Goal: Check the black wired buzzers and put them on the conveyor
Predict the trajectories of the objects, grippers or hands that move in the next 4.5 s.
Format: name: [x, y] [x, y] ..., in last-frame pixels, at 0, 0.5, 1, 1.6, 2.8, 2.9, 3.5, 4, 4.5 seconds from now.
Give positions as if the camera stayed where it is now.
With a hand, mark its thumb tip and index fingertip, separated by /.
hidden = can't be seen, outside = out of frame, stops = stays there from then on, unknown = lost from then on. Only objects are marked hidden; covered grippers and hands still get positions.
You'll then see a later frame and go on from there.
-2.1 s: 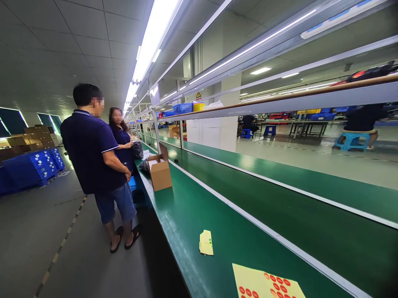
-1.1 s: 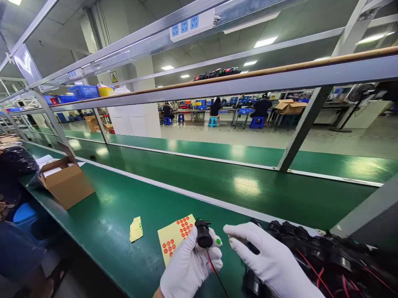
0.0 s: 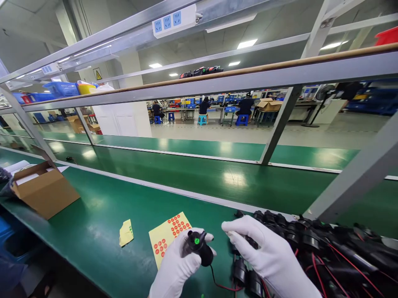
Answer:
black wired buzzer: [200, 248] [190, 239] [186, 235] [186, 233] [200, 249] [203, 251] [205, 250] [205, 240] [206, 223]
left hand: [199, 255]/[202, 233] [185, 238]/[197, 227] [184, 234]/[194, 224] [185, 232]/[194, 223] [204, 256]/[201, 235] [211, 261]/[202, 235] [205, 256]/[202, 232] [203, 247]/[193, 218] [192, 227]/[187, 203]
right hand: [230, 231]/[224, 233] [256, 218]/[249, 218] [289, 216]/[281, 212] [285, 217]/[278, 215] [253, 221]/[246, 219] [250, 223]/[243, 220] [230, 242]/[220, 232] [217, 245]/[205, 226] [203, 221]/[200, 215]

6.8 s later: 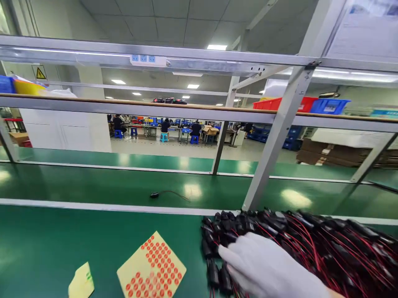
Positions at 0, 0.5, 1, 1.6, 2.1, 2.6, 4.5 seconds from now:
right hand: [229, 265]/[229, 262] [231, 231]/[234, 240] outside outside outside outside [218, 286]/[219, 273]

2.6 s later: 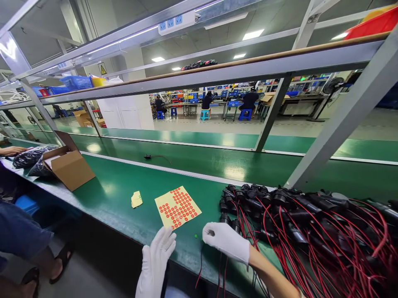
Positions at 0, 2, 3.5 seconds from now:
black wired buzzer: [225, 219] [227, 217] [250, 228]
left hand: [146, 241]/[164, 225] [207, 218]/[213, 222] [241, 235]/[248, 225]
right hand: [203, 235]/[206, 242] [226, 226]/[231, 220] [269, 226]/[260, 222]

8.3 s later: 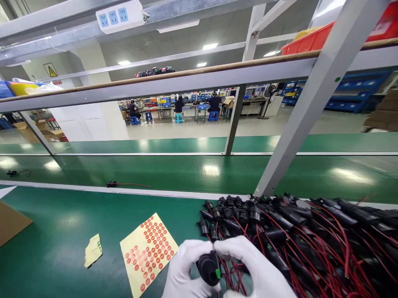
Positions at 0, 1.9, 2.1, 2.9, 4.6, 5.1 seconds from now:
black wired buzzer: [209, 267] [99, 177] stops
black wired buzzer: hidden [201, 225] [204, 249] [206, 267] [180, 173] [163, 177]
left hand: [219, 286]/[211, 248] [194, 232]/[198, 220] [215, 265]/[208, 231] [218, 280]/[209, 249] [179, 170]/[184, 171] [167, 168]/[164, 169]
right hand: [227, 283]/[211, 251] [211, 221]/[208, 236] [205, 247]/[191, 248] [223, 257]/[215, 255] [232, 254]/[226, 255] unknown

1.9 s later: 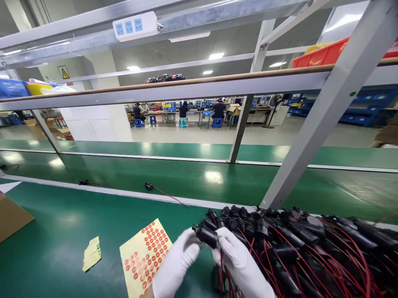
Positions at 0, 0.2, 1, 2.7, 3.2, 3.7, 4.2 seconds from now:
black wired buzzer: [207, 236] [211, 264] [213, 284] [186, 179] [166, 182] [156, 184] [156, 184]
black wired buzzer: hidden hidden hidden [218, 278] [218, 278] [215, 269] outside
left hand: [199, 243]/[203, 230] [221, 282]/[213, 243] outside/[217, 264] [184, 177]/[190, 177] [170, 172]/[167, 173] unknown
right hand: [217, 233]/[213, 249] [211, 261]/[195, 260] [230, 273]/[222, 271] [238, 271]/[231, 271] unknown

